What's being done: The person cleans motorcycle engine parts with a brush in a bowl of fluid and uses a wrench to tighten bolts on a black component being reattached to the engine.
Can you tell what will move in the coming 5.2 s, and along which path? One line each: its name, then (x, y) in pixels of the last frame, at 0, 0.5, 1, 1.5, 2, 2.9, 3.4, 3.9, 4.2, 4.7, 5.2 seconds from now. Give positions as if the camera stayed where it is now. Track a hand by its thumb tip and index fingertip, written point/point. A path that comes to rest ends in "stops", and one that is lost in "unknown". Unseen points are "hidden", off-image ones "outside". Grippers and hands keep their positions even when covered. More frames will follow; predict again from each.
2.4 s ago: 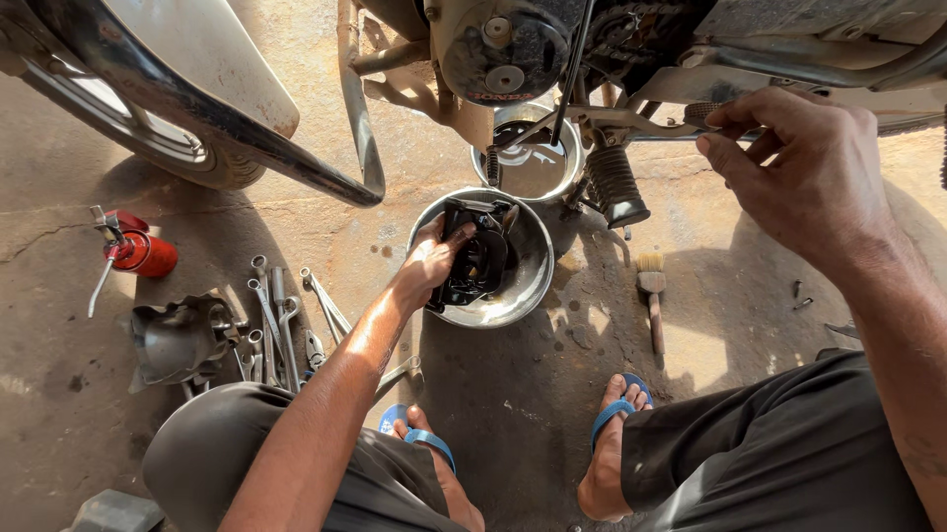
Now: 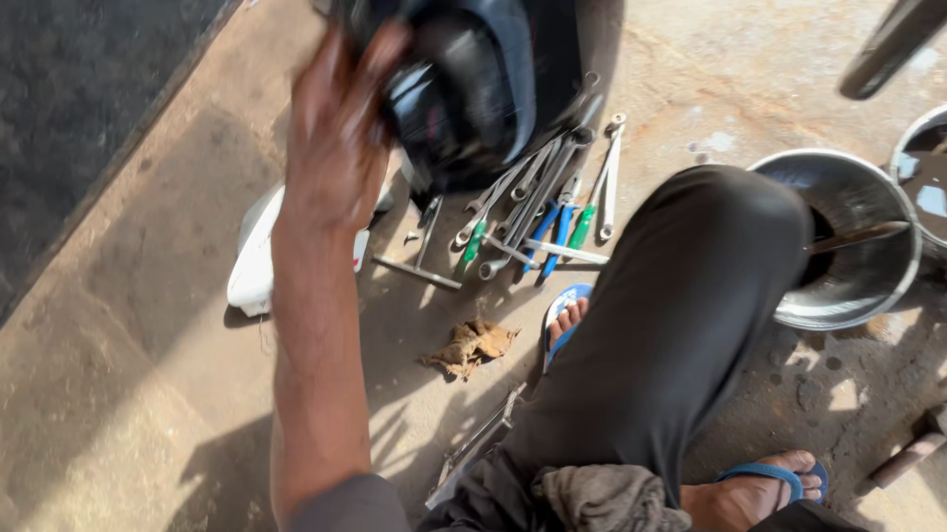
black engine cover: (471, 86) (385, 322) (418, 324) (418, 324) hidden hidden hidden hidden hidden hidden hidden
grey-brown rag: (607, 499) (607, 499) (607, 499) outside outside outside hidden hidden hidden hidden hidden
large steel bowl: (829, 239) (829, 239) (829, 239) (829, 239) (829, 239) (829, 239) (829, 239) (829, 239) (829, 239) (809, 225) (863, 225)
left hand: (389, 76)/(395, 33) (345, 327)/(361, 320) (517, 454)/(534, 436) (836, 475)/(846, 446) outside outside (735, 440)/(766, 398) (696, 404)/(707, 369) (786, 275)/(774, 251) (700, 224)/(693, 229) (860, 214)/(807, 187)

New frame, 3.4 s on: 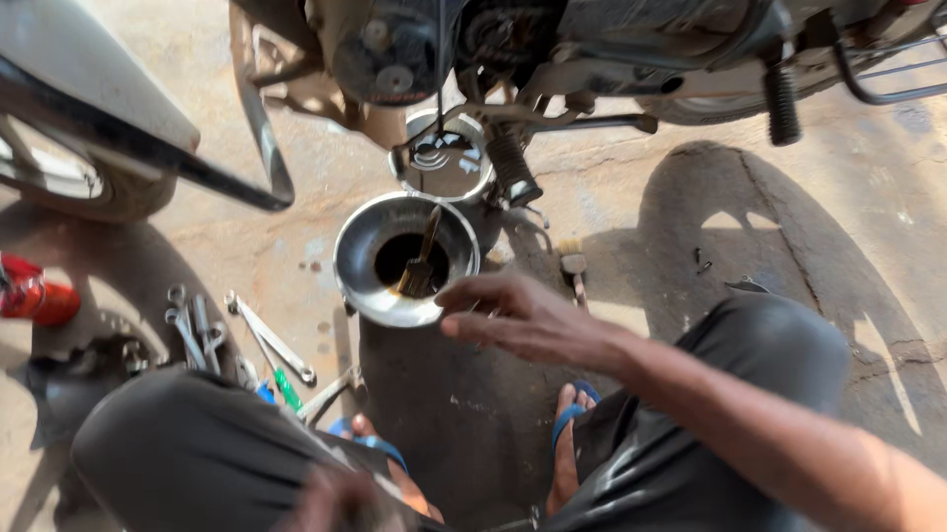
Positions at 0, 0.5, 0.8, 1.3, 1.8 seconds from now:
left hand: (414, 460)/(413, 410) (415, 451)/(407, 419) (401, 314)/(386, 307) (377, 317)/(380, 323) (395, 252)/(366, 261)
right hand: (449, 321)/(432, 304) (409, 307)/(408, 299) (463, 291)/(479, 291) (475, 291)/(473, 298) (478, 261)/(488, 271)

